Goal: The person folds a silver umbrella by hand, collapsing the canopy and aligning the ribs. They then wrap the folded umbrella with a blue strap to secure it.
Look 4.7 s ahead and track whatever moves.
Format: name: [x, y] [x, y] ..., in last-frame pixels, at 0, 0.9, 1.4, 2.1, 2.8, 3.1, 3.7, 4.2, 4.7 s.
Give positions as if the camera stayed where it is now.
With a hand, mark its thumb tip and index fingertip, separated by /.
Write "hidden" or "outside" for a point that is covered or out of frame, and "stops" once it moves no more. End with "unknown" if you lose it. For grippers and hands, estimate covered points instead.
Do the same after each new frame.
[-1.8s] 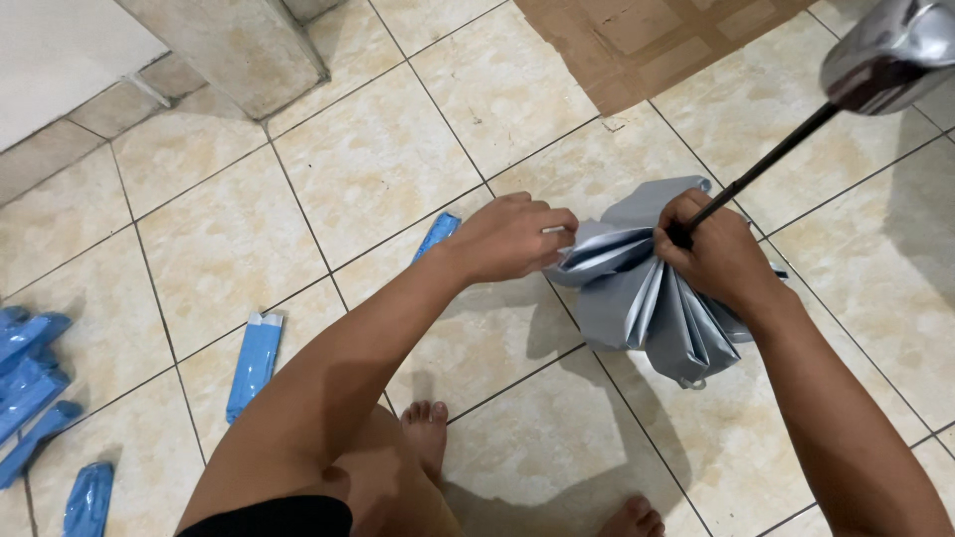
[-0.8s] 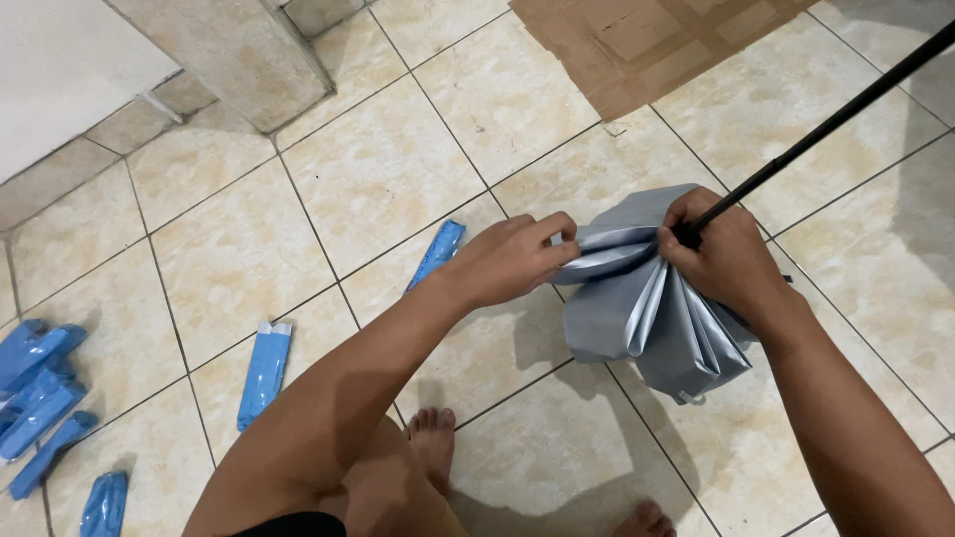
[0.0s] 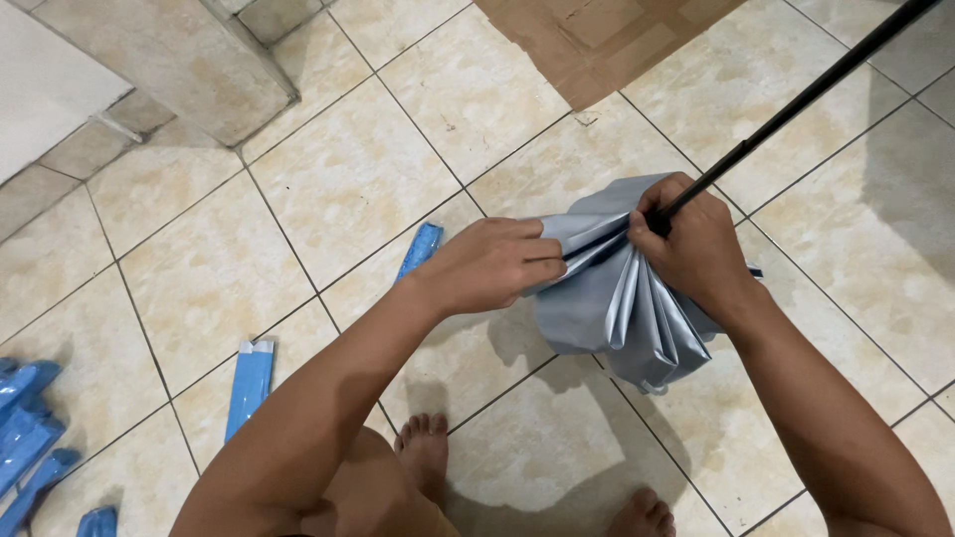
silver and blue folding umbrella: [634, 268] [624, 268] [615, 224] [578, 225] [574, 258] [583, 261] [573, 254] [546, 309] [537, 346]
left hand: [560, 270]/[547, 270] [518, 238]/[531, 228] [584, 314]/[585, 317] [494, 197]/[516, 171] [489, 260]/[479, 257] [497, 240]/[493, 236] [519, 240]/[523, 231] [548, 253]/[553, 235] [538, 263]/[537, 267]
right hand: [629, 216]/[644, 213] [617, 204]/[633, 198] [641, 180]/[654, 186] [611, 272]/[604, 264] [587, 299]/[579, 301] [588, 288]/[589, 291] [583, 300]/[590, 308] [537, 371]/[538, 372] [509, 413]/[534, 422]

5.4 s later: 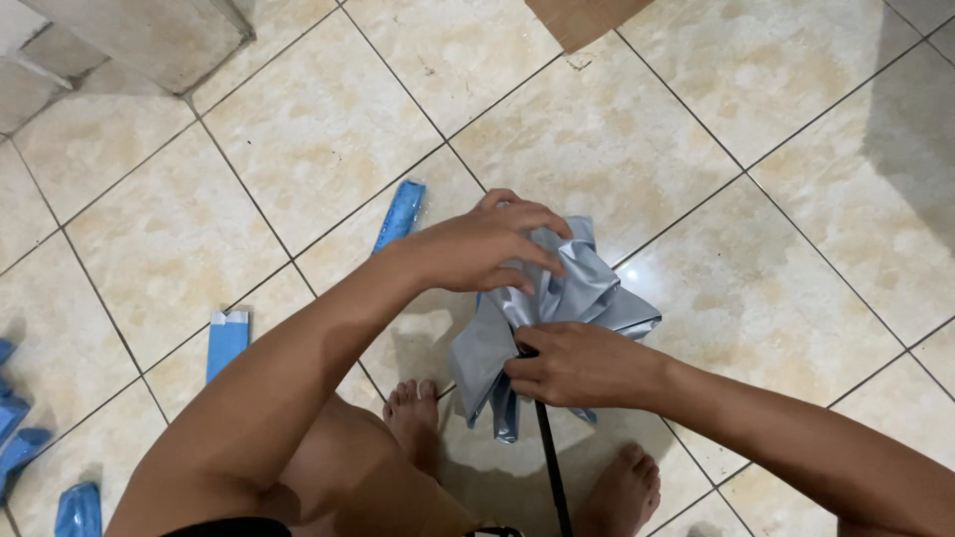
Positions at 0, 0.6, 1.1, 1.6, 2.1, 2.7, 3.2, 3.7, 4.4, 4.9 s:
silver and blue folding umbrella: [549, 310] [534, 308] [592, 208] [601, 161] [619, 135] [611, 123] [622, 115] [593, 89] [618, 128] [639, 100]
left hand: [536, 291]/[559, 277] [533, 210]/[564, 187] [574, 275]/[571, 263] [579, 232]/[588, 227] [534, 175]/[558, 166] [521, 187]/[552, 158] [597, 234]/[628, 221] [606, 225]/[648, 209] [532, 142]/[517, 137] [558, 183]/[489, 159]
right hand: [523, 383]/[532, 378] [524, 344]/[527, 339] [605, 173]/[618, 173] [646, 119]/[653, 125] [686, 88]/[691, 98] [679, 76]/[687, 89] [697, 64]/[703, 76] [673, 52]/[672, 75] [696, 92]/[712, 107] [734, 69]/[737, 99]

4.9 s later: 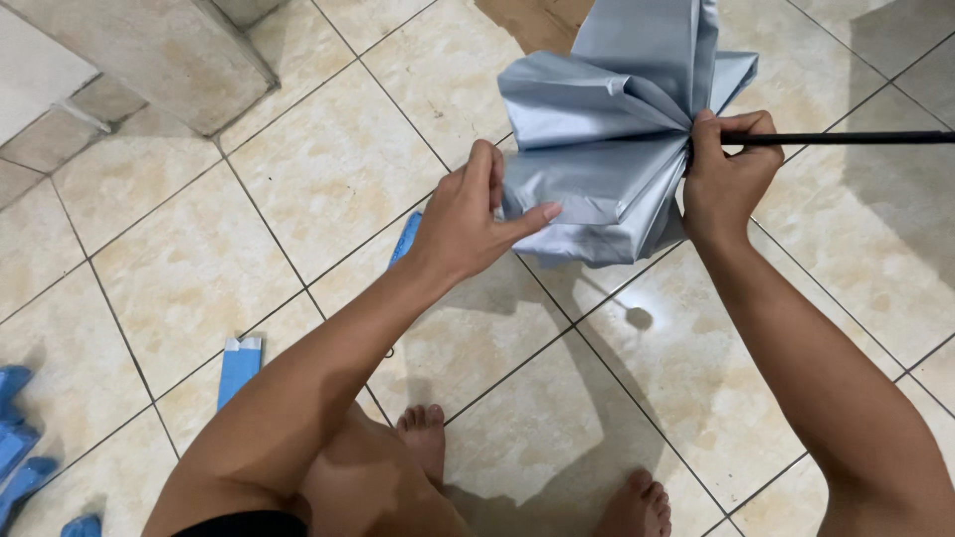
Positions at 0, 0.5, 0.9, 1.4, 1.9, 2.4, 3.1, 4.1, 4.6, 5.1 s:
silver and blue folding umbrella: [627, 137] [655, 115] [638, 108] [627, 101] [740, 92] [723, 90] [622, 186] [615, 166] [618, 202] [615, 222]
left hand: [558, 209]/[495, 189] [560, 228]/[506, 177] [523, 197]/[502, 171] [538, 197]/[526, 190] [602, 269]/[557, 291] [633, 238]/[639, 230] [625, 210]/[617, 157] [622, 227]/[603, 150] [634, 239]/[611, 172] [621, 228]/[602, 196]
right hand: [710, 111]/[715, 137] [739, 109]/[736, 136] [733, 111]/[733, 140] [726, 108]/[724, 135] [857, 94]/[845, 129] [820, 89]/[822, 122] [641, 158]/[667, 162] [621, 167]/[644, 181] [610, 167]/[634, 178] [575, 179]/[605, 187]

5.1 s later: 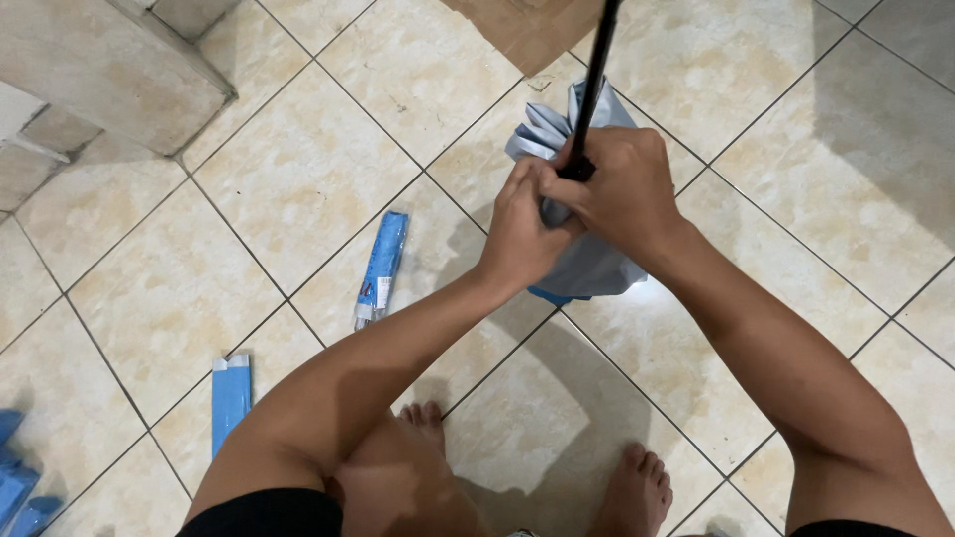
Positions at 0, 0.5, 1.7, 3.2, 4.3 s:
silver and blue folding umbrella: [579, 201] [586, 209] [398, 92] [442, 125] [471, 142]
left hand: [586, 207]/[565, 176] [554, 193]/[555, 177] [291, 76]/[318, 91] [325, 95]/[368, 105] [399, 105]/[391, 136]
right hand: [531, 162]/[564, 167] [481, 174]/[541, 137] [430, 244]/[502, 168] [454, 224]/[517, 201] [531, 191]/[548, 172]

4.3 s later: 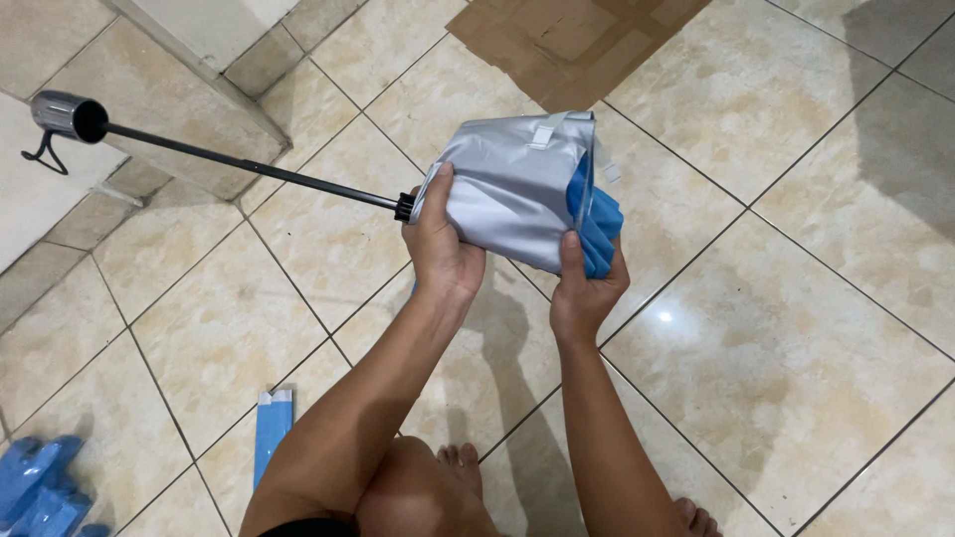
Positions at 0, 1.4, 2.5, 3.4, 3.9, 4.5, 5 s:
silver and blue folding umbrella: [515, 191] [712, 196] [707, 271] [680, 239] [671, 260] [657, 319] [728, 265]
left hand: [452, 161]/[443, 188] [615, 168]/[622, 165] [629, 243]/[627, 258] [620, 221]/[604, 243] [666, 259]/[633, 246] [673, 322]/[658, 288] [752, 241]/[707, 234]
right hand: [571, 235]/[588, 217] [718, 250]/[760, 213] [748, 289]/[745, 265] [746, 265]/[745, 256] [802, 289]/[798, 285] [709, 315]/[706, 305] [722, 337]/[742, 305]

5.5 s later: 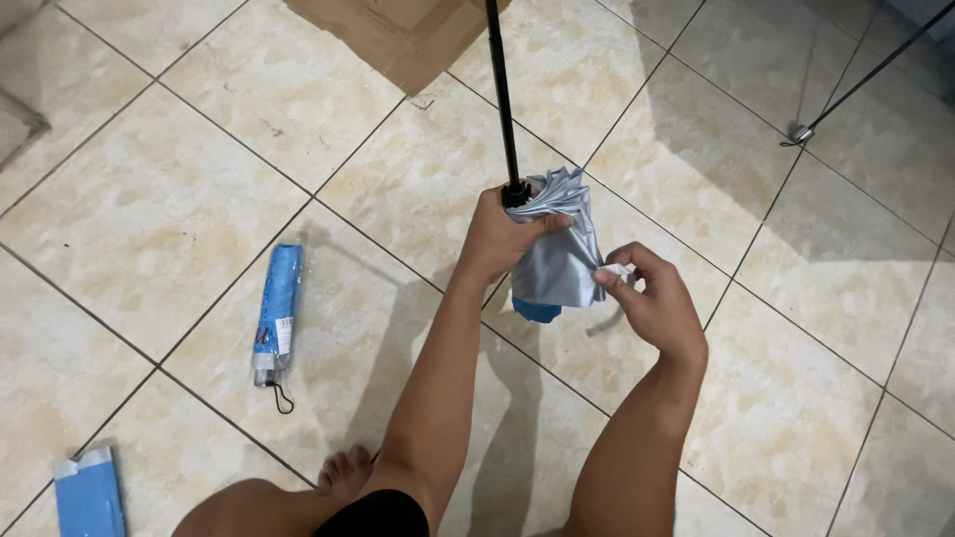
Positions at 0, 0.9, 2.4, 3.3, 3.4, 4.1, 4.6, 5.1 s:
silver and blue folding umbrella: [555, 246] [499, 186] [577, 216] [546, 216] [530, 211] [556, 251] [556, 272] [545, 230]
left hand: [585, 220]/[549, 208] [435, 162]/[433, 179] [520, 195]/[515, 192] [510, 179]/[491, 190] [506, 174]/[484, 190] [554, 199]/[531, 205] [551, 226]/[536, 216] [507, 185]/[508, 189]
right hand: [594, 274]/[608, 275] [511, 265]/[526, 237] [624, 225]/[625, 209] [629, 242]/[632, 230] [661, 244]/[683, 233] [614, 248]/[587, 228] [606, 243]/[589, 218] [529, 252]/[511, 259]

